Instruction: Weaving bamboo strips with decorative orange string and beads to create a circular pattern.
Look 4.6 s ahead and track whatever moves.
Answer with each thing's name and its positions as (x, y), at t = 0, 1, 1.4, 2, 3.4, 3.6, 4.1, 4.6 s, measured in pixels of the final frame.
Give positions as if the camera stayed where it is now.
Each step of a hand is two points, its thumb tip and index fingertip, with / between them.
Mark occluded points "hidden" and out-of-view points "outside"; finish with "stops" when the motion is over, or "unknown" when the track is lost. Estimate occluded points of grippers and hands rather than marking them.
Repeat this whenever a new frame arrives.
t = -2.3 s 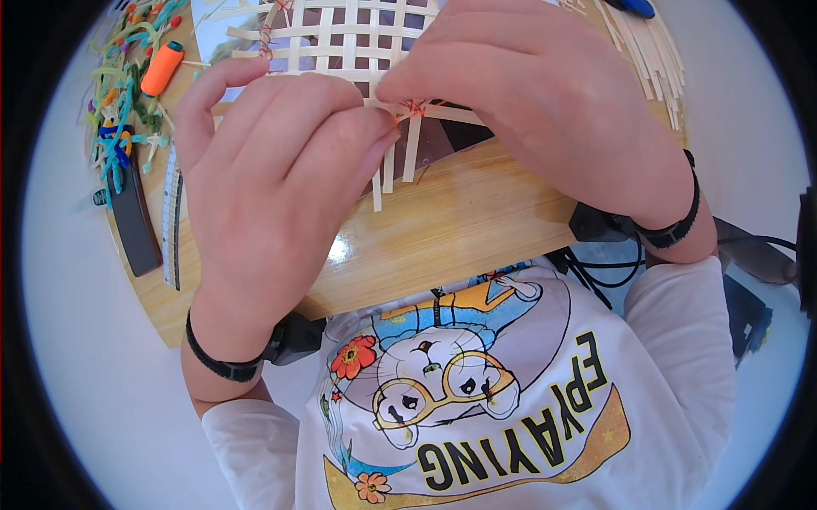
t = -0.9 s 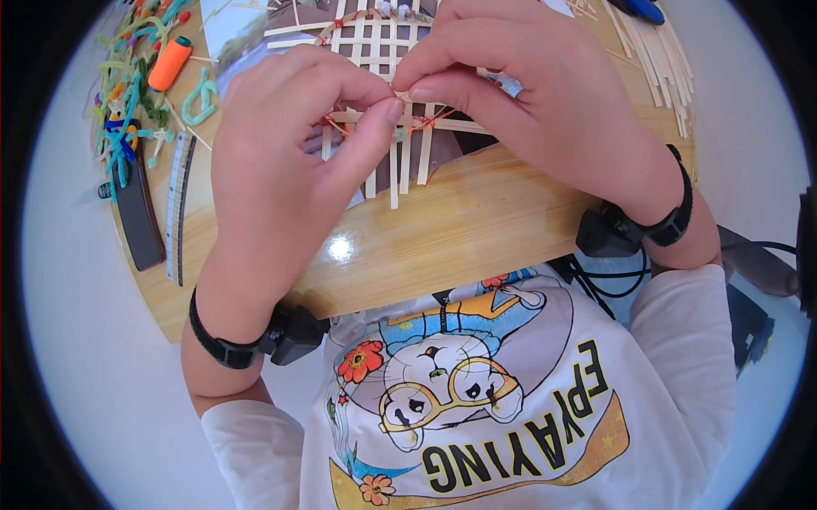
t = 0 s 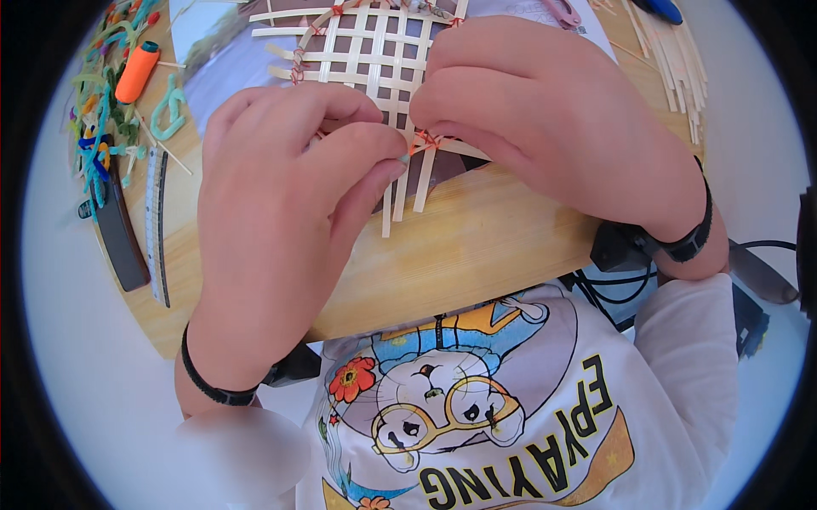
round woven bamboo lattice: (370, 66) (364, 68) (365, 67) (359, 58) (351, 62) (348, 68) stops
left hand: (359, 170)/(370, 149) (351, 175)/(356, 151) (349, 168)/(353, 157) (341, 173)/(355, 140) (334, 159)/(351, 155) (355, 160)/(377, 156) (350, 164)/(370, 157) unknown
right hand: (448, 142)/(439, 123) (477, 133)/(461, 116) (479, 119)/(455, 102) (545, 122)/(526, 106) unknown

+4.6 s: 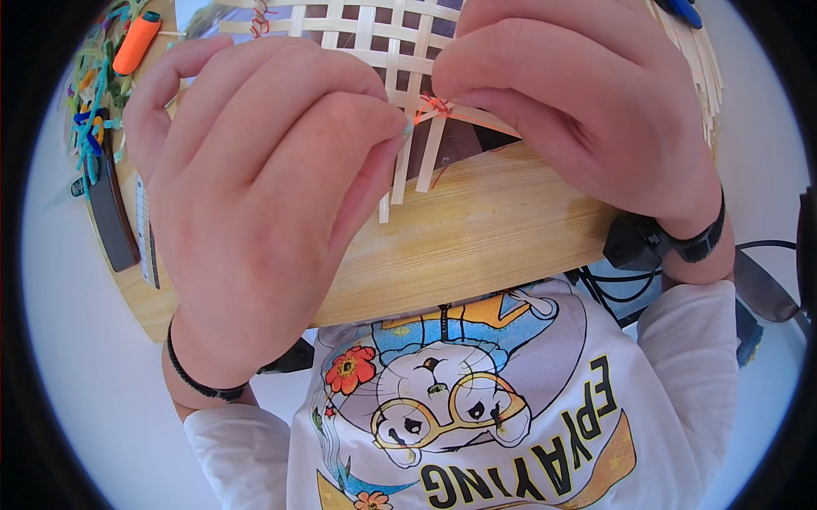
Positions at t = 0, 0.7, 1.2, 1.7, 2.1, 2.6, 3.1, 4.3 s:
round woven bamboo lattice: (361, 33) (361, 34) outside outside outside outside outside outside
length of orange string: hidden hidden (500, 20) (479, 71) (265, 25) (442, 26) (433, 33) (436, 51)

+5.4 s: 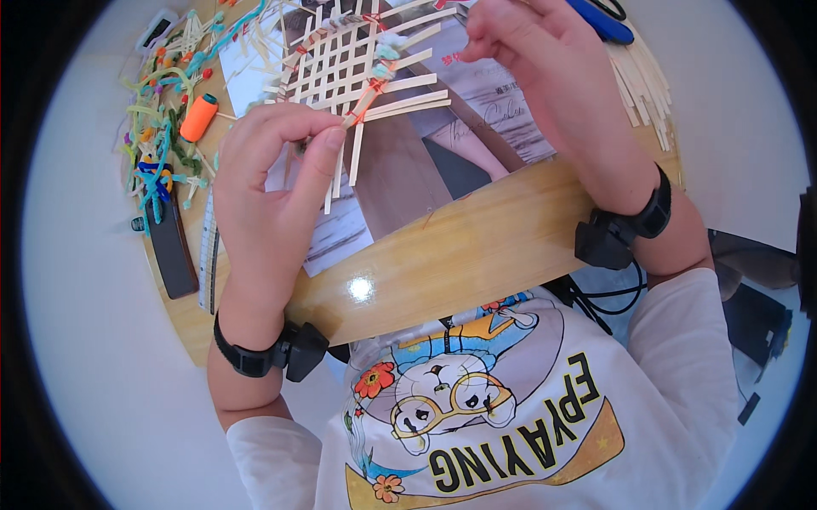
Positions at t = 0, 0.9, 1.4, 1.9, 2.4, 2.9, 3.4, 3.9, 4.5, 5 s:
round woven bamboo lattice: (334, 70) (341, 78) (353, 98) (356, 106) (358, 109) (357, 106) (353, 103) (351, 103) (358, 114) (346, 114)
length of orange string: (368, 99) (379, 108) (391, 122) (404, 137) (405, 134) (408, 121) (420, 104) (415, 112) (431, 173) (431, 173)
left hand: (332, 138)/(327, 130) (344, 143)/(339, 133) (355, 153)/(349, 150) (366, 161)/(363, 155) (365, 159)/(362, 153) (362, 158)/(354, 154) (359, 154)/(351, 150) (361, 151)/(351, 148) (317, 144)/(315, 126) (306, 178)/(311, 154)
right hand: (468, 16)/(452, 22) (466, 47)/(459, 35) (440, 119)/(433, 98) (439, 136)/(424, 118) (438, 135)/(431, 119) (447, 110)/(443, 93) (458, 98)/(463, 92) (445, 105)/(452, 96) (449, 110)/(419, 75) (449, 111)/(403, 106)

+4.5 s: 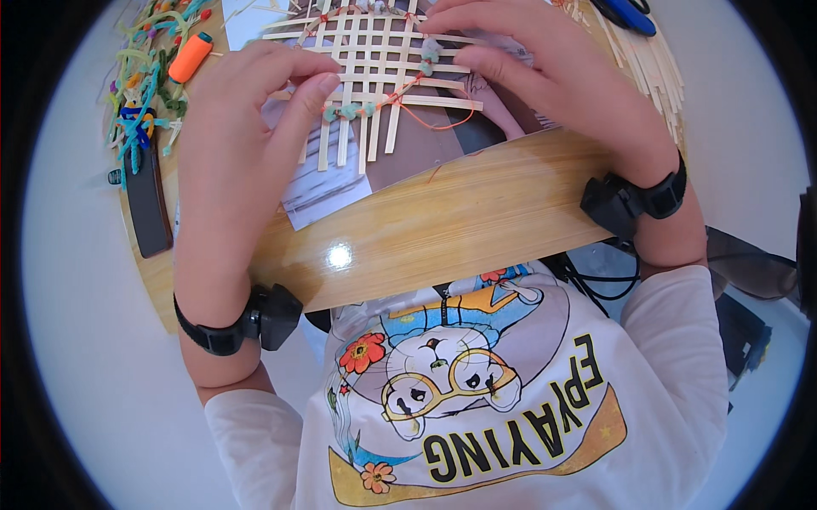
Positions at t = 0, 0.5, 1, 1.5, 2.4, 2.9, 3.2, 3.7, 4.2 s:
round woven bamboo lattice: (368, 57) (354, 58) (374, 19) (398, 28) (411, 7) outside outside (398, 12) (369, 29)
length of orange string: (440, 127) (440, 127) (415, 26) (359, 12) (210, 86) (325, 48) (374, 70) (409, 119) (409, 123)
left hand: (319, 84)/(319, 66) (300, 125)/(309, 99) (290, 77)/(291, 65) (244, 74)/(176, 41) (97, 154)/(127, 112) (286, 102)/(276, 103) (351, 176)/(324, 197) (434, 223)/(404, 233) (428, 180)/(404, 181)
right hand: (468, 64)/(439, 25) (465, 67)/(417, 55) (484, 53)/(440, 2) (507, 19)/outside (503, 36)/outside (526, 8)/outside (520, 10)/outside (475, 38)/(453, 17) (487, 72)/(451, 51)

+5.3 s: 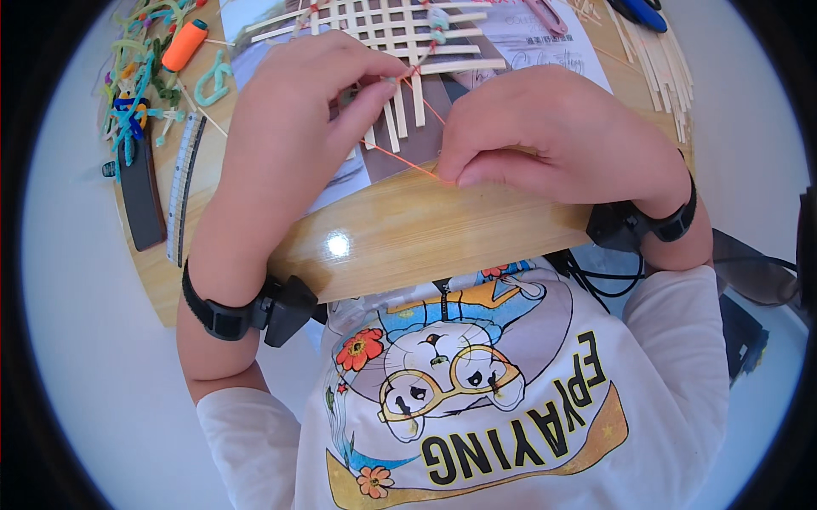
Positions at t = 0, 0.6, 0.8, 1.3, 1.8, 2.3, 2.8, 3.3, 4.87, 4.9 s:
round woven bamboo lattice: (370, 28) (362, 20) (363, 21) (342, 5) outside (385, 18) (425, 35) (455, 48) (316, 9) (318, 8)
length of orange string: (421, 168) (412, 199) (403, 206) (437, 76) (413, 92) (419, 115) (421, 138) (424, 161) (525, 116) (535, 124)
left hand: (379, 91)/(398, 68) (381, 78)/(385, 61) (380, 81)/(388, 64) (342, 56)/(349, 38) (322, 68)/(336, 31) (359, 83)/(379, 60) (402, 133)/(408, 92) (388, 157)/(404, 119) (346, 77)/(335, 67) (346, 77)/(335, 67)
right hand: (474, 182)/(467, 173) (450, 210)/(444, 199) (439, 209)/(430, 202) (499, 61)/(481, 54) (440, 101)/(431, 107) (435, 146)/(429, 136) (459, 159)/(428, 160) (461, 163)/(436, 159) (626, 178)/(551, 148) (642, 180)/(556, 159)

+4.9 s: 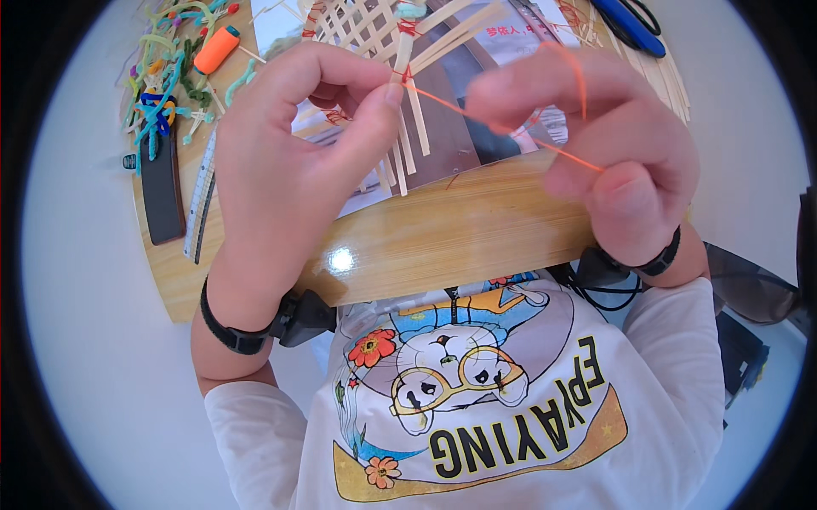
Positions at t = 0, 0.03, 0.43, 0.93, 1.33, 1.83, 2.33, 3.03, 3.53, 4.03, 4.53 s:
round woven bamboo lattice: (360, 32) (361, 31) (386, 37) (399, 40) (409, 39) (307, 23) (303, 38) (379, 40) (399, 42) (399, 58) (394, 58)
length of orange string: (536, 140) (543, 146) (457, 88) (477, 97) (449, 108) (447, 103) (424, 112) (427, 146) (455, 89) (440, 99) (435, 96)
left hand: (382, 96)/(373, 86) (382, 96)/(373, 86) (394, 112)/(388, 98) (406, 125)/(407, 97) (385, 114)/(390, 68) (363, 102)/(321, 59) (370, 117)/(318, 42) (368, 106)/(370, 49) (393, 125)/(401, 103) (405, 130)/(403, 112) (393, 124)/(388, 112)
right hand: (612, 187)/(555, 166) (624, 188)/(559, 175) (511, 85)/(500, 65) (462, 140)/(453, 97) (483, 134)/(474, 102) (456, 170)/(446, 93) (468, 162)/(454, 116) (454, 172)/(438, 147) (485, 72)/(467, 58) (458, 97)/(449, 60) (477, 62)/(462, 63)

